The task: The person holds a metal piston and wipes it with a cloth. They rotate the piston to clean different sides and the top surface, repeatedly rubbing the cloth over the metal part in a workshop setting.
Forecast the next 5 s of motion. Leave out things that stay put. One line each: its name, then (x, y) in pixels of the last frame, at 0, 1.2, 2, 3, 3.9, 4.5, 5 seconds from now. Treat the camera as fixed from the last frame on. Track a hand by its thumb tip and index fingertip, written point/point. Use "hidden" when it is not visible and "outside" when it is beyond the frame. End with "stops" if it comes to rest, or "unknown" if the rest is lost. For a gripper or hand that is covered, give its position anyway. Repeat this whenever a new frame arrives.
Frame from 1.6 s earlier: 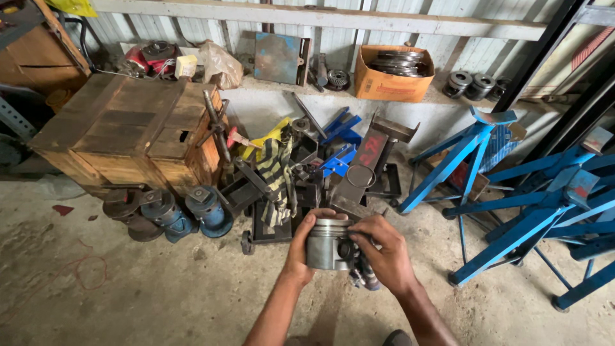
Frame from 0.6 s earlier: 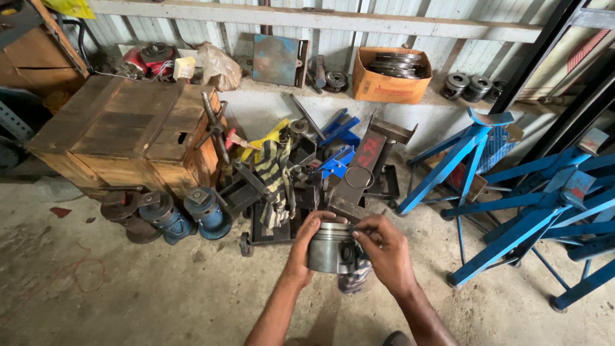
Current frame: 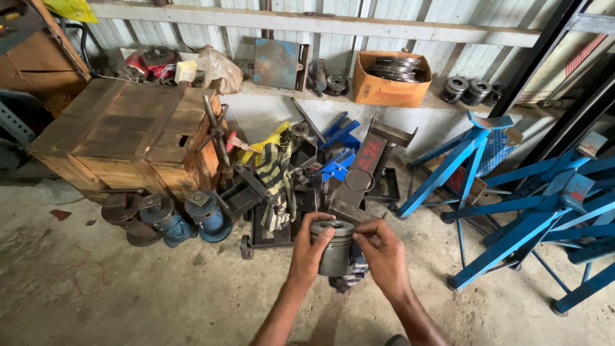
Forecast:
silver metal piston: (332, 248) (333, 242) (347, 239) (339, 241) (345, 239) (336, 231) (340, 237)
left hand: (330, 229)/(330, 219) (342, 241)/(317, 201) (328, 236)/(311, 205) (340, 234)/(324, 210) (341, 239)/(329, 214) (351, 241)/(316, 206) (350, 250)/(321, 208)
right hand: (357, 236)/(359, 232) (358, 232)/(361, 227) (372, 226)/(375, 219) (362, 234)/(364, 226) (366, 226)/(368, 219) (360, 234)/(358, 227) (352, 236)/(348, 229)

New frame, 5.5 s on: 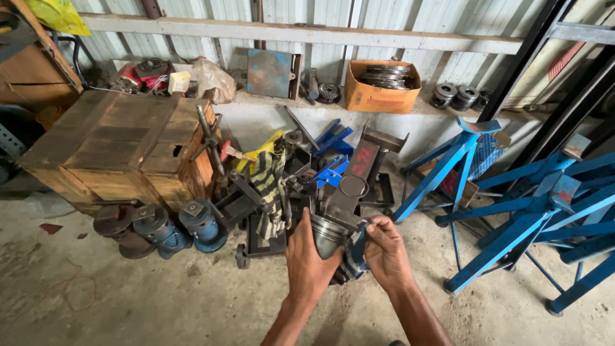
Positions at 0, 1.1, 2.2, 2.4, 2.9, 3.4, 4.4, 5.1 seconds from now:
silver metal piston: (328, 237) (318, 235) (337, 262) (342, 265) (310, 240) (291, 231) (310, 235) (308, 234)
blue and white striped cloth: (354, 258) (352, 259) (366, 271) (367, 279) (341, 243) (342, 245) (356, 239) (364, 248)
left hand: (341, 250)/(303, 209) (334, 242)/(292, 208) (316, 243)/(340, 239) (323, 246)/(345, 239) (282, 229)/(310, 222) (263, 224)/(289, 212) (285, 227)/(308, 222) (284, 226)/(300, 221)
right hand: (370, 228)/(374, 223) (379, 223)/(379, 215) (383, 223)/(381, 218) (379, 223)/(378, 220) (352, 252)/(349, 247) (372, 235)/(368, 232) (387, 218)/(387, 215) (397, 216)/(396, 210)

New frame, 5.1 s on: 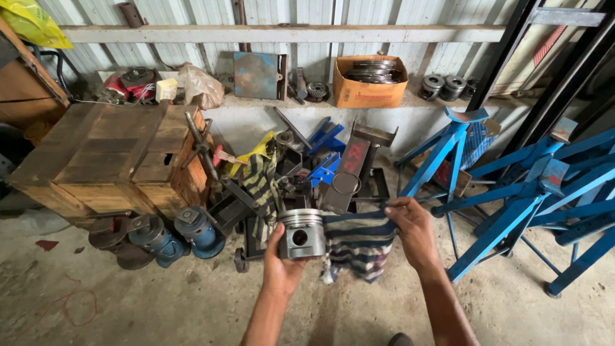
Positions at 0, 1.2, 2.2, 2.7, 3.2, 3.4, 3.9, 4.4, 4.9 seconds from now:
silver metal piston: (302, 234) (317, 245) (321, 249) stops
blue and white striped cloth: (358, 245) (358, 273) (348, 276) (357, 282) (341, 277) (344, 280) (347, 274) (348, 277) (336, 278)
left hand: (278, 227)/(294, 222) (301, 235)/(310, 221) (313, 239)/(313, 221) (318, 241)/(312, 220) (319, 240)/(310, 220) (319, 240)/(309, 221) (319, 240)/(310, 222) (328, 242)/(308, 222) (321, 239)/(308, 226)
right hand: (390, 210)/(388, 205) (357, 237)/(357, 232) (347, 246)/(344, 236) (346, 244)/(347, 237) (344, 243)/(345, 234) (344, 243)/(344, 235) (345, 243)/(345, 234) (345, 244)/(346, 235) (344, 245)/(338, 236)

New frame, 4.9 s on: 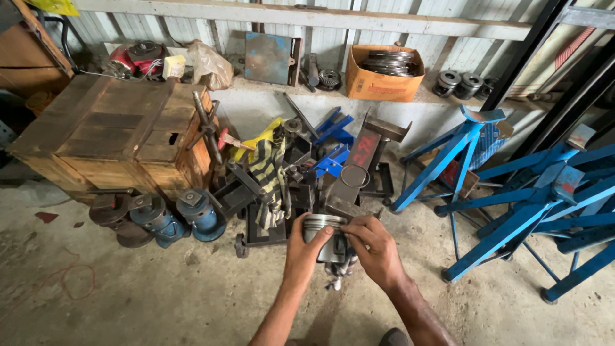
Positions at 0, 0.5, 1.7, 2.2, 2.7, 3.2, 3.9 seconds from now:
blue and white striped cloth: (341, 269) (356, 271) (344, 273) (362, 276) (351, 268) (351, 274) (345, 274)
left hand: (329, 229)/(315, 215) (338, 233)/(315, 217) (338, 246)/(321, 207) (346, 248)/(317, 202) (349, 242)/(310, 202) (349, 243)/(308, 204) (344, 242)/(304, 207)
right hand: (351, 237)/(347, 228) (350, 236)/(349, 229) (362, 230)/(354, 210) (362, 230)/(359, 231) (359, 229)/(357, 226) (356, 231)/(355, 224) (349, 234)/(348, 227)

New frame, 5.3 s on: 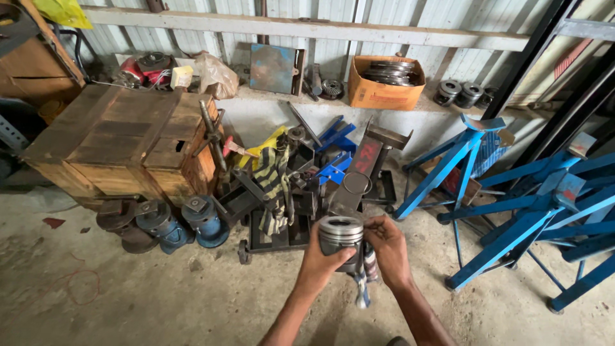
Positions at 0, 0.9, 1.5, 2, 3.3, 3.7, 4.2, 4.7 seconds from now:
silver metal piston: (340, 242) (336, 238) (339, 236) (336, 235) (345, 239) (340, 241) (337, 236) (330, 233)
blue and white striped cloth: (366, 268) (346, 271) (350, 269) (360, 255) (346, 274) (363, 256) (350, 264) (347, 272)
left hand: (351, 250)/(335, 219) (337, 239)/(315, 213) (337, 242)/(324, 214) (351, 245)/(316, 213) (336, 235)/(334, 223) (351, 244)/(316, 215) (350, 246)/(310, 213) (343, 246)/(308, 212)
right hand: (366, 231)/(365, 225) (360, 232)/(362, 228) (366, 229)/(368, 225) (363, 235)/(363, 232) (367, 226)/(368, 221) (366, 229)/(364, 224) (363, 231)/(363, 227) (347, 242)/(346, 238)

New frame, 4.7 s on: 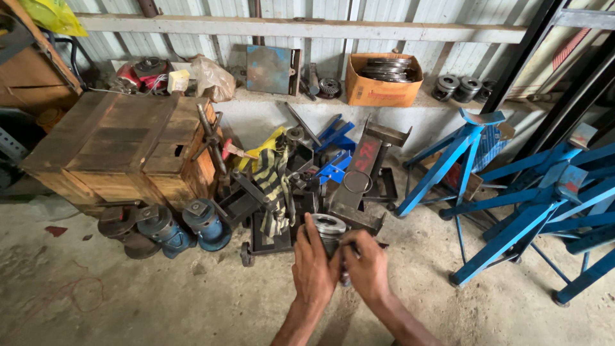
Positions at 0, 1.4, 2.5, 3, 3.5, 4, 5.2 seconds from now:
silver metal piston: (329, 235) (321, 232) (301, 216) (303, 232) (291, 238) (270, 238) (275, 237)
blue and white striped cloth: (346, 275) (355, 275) (325, 291) (329, 313) (314, 298) (296, 280) (337, 300)
left hand: (342, 248)/(306, 215) (309, 233)/(305, 218) (286, 217)/(289, 204) (292, 229)/(292, 218) (279, 237)/(281, 230) (252, 244)/(262, 239) (255, 239)/(271, 231)
right hand: (345, 245)/(345, 240) (375, 229)/(369, 225) (302, 298)/(303, 289) (302, 320)/(302, 314) (299, 298)/(299, 293) (311, 266)/(306, 266) (331, 270)/(324, 267)

